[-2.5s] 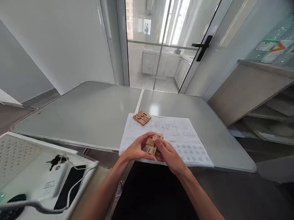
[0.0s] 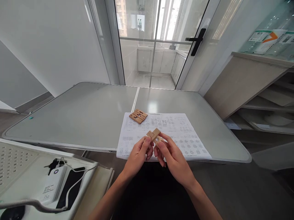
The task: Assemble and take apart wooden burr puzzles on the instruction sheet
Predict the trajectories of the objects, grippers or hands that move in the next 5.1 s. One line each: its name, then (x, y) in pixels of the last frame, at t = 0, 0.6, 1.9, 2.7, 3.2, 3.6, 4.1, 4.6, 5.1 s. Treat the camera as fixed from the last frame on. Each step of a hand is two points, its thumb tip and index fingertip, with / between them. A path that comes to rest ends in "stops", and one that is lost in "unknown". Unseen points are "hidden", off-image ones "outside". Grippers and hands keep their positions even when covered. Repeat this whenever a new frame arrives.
chunky wooden burr puzzle: (154, 136) (148, 132) (146, 138) (150, 141) (149, 140) (150, 141) (148, 140) (147, 141) (153, 139)
left hand: (150, 137)/(151, 150) (144, 128)/(144, 139) (142, 129)/(142, 140) (146, 133)/(143, 142) (149, 140)/(148, 135) (157, 154)/(154, 135) (155, 152)/(150, 134) (155, 152)/(150, 134) (155, 150)/(152, 132)
right hand: (160, 142)/(155, 133) (166, 132)/(165, 131) (151, 140)/(150, 139) (148, 140)/(153, 133) (148, 140)/(149, 137) (151, 138)/(153, 135) (154, 137)/(154, 139) (154, 137)/(152, 144) (159, 134)/(157, 141)

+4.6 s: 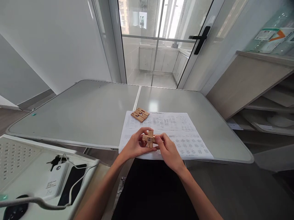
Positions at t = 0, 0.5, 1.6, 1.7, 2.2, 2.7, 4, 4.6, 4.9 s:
chunky wooden burr puzzle: (150, 139) (155, 137) (175, 125) stops
left hand: (157, 150)/(152, 132) (157, 149)/(154, 130) (154, 143)/(154, 133) stops
right hand: (157, 136)/(154, 142) (162, 132)/(159, 139) (180, 122)/(180, 126) (179, 122)/(180, 125) (176, 131)/(176, 128) (164, 136)/(163, 137) stops

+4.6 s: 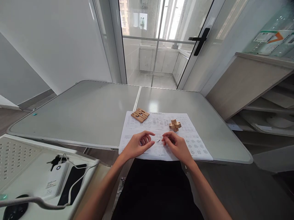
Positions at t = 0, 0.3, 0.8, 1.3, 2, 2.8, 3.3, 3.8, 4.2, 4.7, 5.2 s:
flat notched wooden puzzle piece: (136, 114) (136, 114) (136, 114) (136, 114) (140, 109) hidden hidden (147, 133) (145, 137) stops
flat notched wooden puzzle piece: (140, 116) (140, 116) (140, 116) (140, 116) (143, 111) (153, 131) (152, 132) (152, 133) (151, 134) stops
flat slotted wooden puzzle piece: (144, 117) (144, 117) (144, 117) (144, 117) (146, 114) (156, 130) stops
left hand: (155, 142)/(155, 137) (155, 142)/(155, 137) (156, 142)/(155, 137) (156, 140)/(156, 136) (152, 116)/(143, 107) (159, 138)/(159, 125) (155, 141)/(156, 125) (154, 142)/(155, 126) (152, 144)/(152, 127) (149, 144)/(150, 127) (147, 143)/(147, 126)
right hand: (165, 137)/(163, 138) (165, 137)/(163, 138) (165, 137)/(163, 138) (165, 135)/(163, 136) (166, 134)/(164, 136) (166, 135)/(164, 136) (167, 133)/(165, 135) (167, 133)/(165, 134) (166, 133)/(165, 134) (165, 133)/(164, 133) (158, 131)/(159, 132)

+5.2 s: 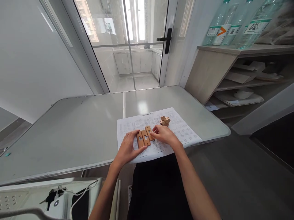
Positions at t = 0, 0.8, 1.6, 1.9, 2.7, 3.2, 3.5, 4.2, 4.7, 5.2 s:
flat notched wooden puzzle piece: (140, 140) (135, 136) (140, 126) (148, 128) (148, 127) (146, 127) (146, 125) (143, 126) stops
flat slotted wooden puzzle piece: (150, 133) (150, 130) (149, 122) (151, 121) (151, 121) (148, 122) (147, 121) (140, 127) stops
left hand: (145, 147)/(141, 131) (136, 138)/(133, 135) (138, 130)/(138, 135) (148, 128)/(147, 134) (145, 129)/(144, 135) (143, 128)/(144, 135) (142, 129)/(143, 135) (141, 128)/(141, 136) (144, 129)/(142, 138) (141, 129)/(139, 134)
right hand: (152, 133)/(154, 133) (151, 133)/(154, 136) (148, 127)/(152, 131) (152, 126)/(150, 127) (155, 128)/(147, 118) (153, 129)/(145, 121) (152, 126)/(146, 122) (151, 134)/(139, 125) (151, 131)/(141, 124) (150, 133)/(143, 132)

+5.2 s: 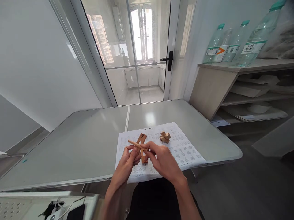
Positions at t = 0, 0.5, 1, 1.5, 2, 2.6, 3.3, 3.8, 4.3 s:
flat notched wooden puzzle piece: (140, 141) (138, 140) (139, 139) (132, 141) (132, 141) (133, 142) (130, 140) (131, 143) (134, 143)
flat notched wooden puzzle piece: (144, 158) (144, 158) (144, 158) (144, 153) (143, 153) (147, 148) (135, 146) (131, 148) (132, 148)
flat slotted wooden puzzle piece: (137, 145) (135, 146) (136, 145) (131, 145) (131, 146) (132, 145) (128, 145) (131, 147) (134, 149)
left hand: (137, 146)/(137, 151) (136, 147)/(137, 150) (136, 146)/(139, 152) (132, 146)/(131, 151) (131, 147)/(132, 152) (130, 147)/(133, 149) (128, 147)/(129, 153) (129, 148)/(130, 154) (131, 151)/(135, 157)
right hand: (146, 151)/(139, 149) (145, 153)/(142, 154) (145, 152)/(141, 151) (142, 158)/(145, 147) (144, 156)/(145, 151) (148, 143)/(150, 145) (141, 146)/(140, 144) (137, 148)/(136, 148) (137, 147)/(138, 147)

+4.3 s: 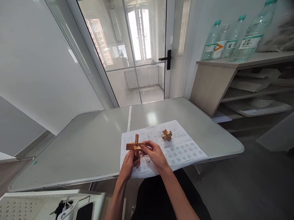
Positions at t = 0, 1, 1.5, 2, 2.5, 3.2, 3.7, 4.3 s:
flat notched wooden puzzle piece: (136, 142) (151, 133) (163, 130) (167, 127) stops
flat notched wooden puzzle piece: (136, 146) (152, 135) (163, 132) (167, 127) stops
flat slotted wooden puzzle piece: (137, 147) (152, 134) (163, 131) (167, 128) stops
left hand: (134, 149)/(139, 155) (142, 150)/(143, 154) stops
right hand: (140, 145)/(140, 145) (155, 139)/(155, 138) (163, 136)/(165, 134) (163, 137)/(163, 135) (151, 144)/(149, 144) stops

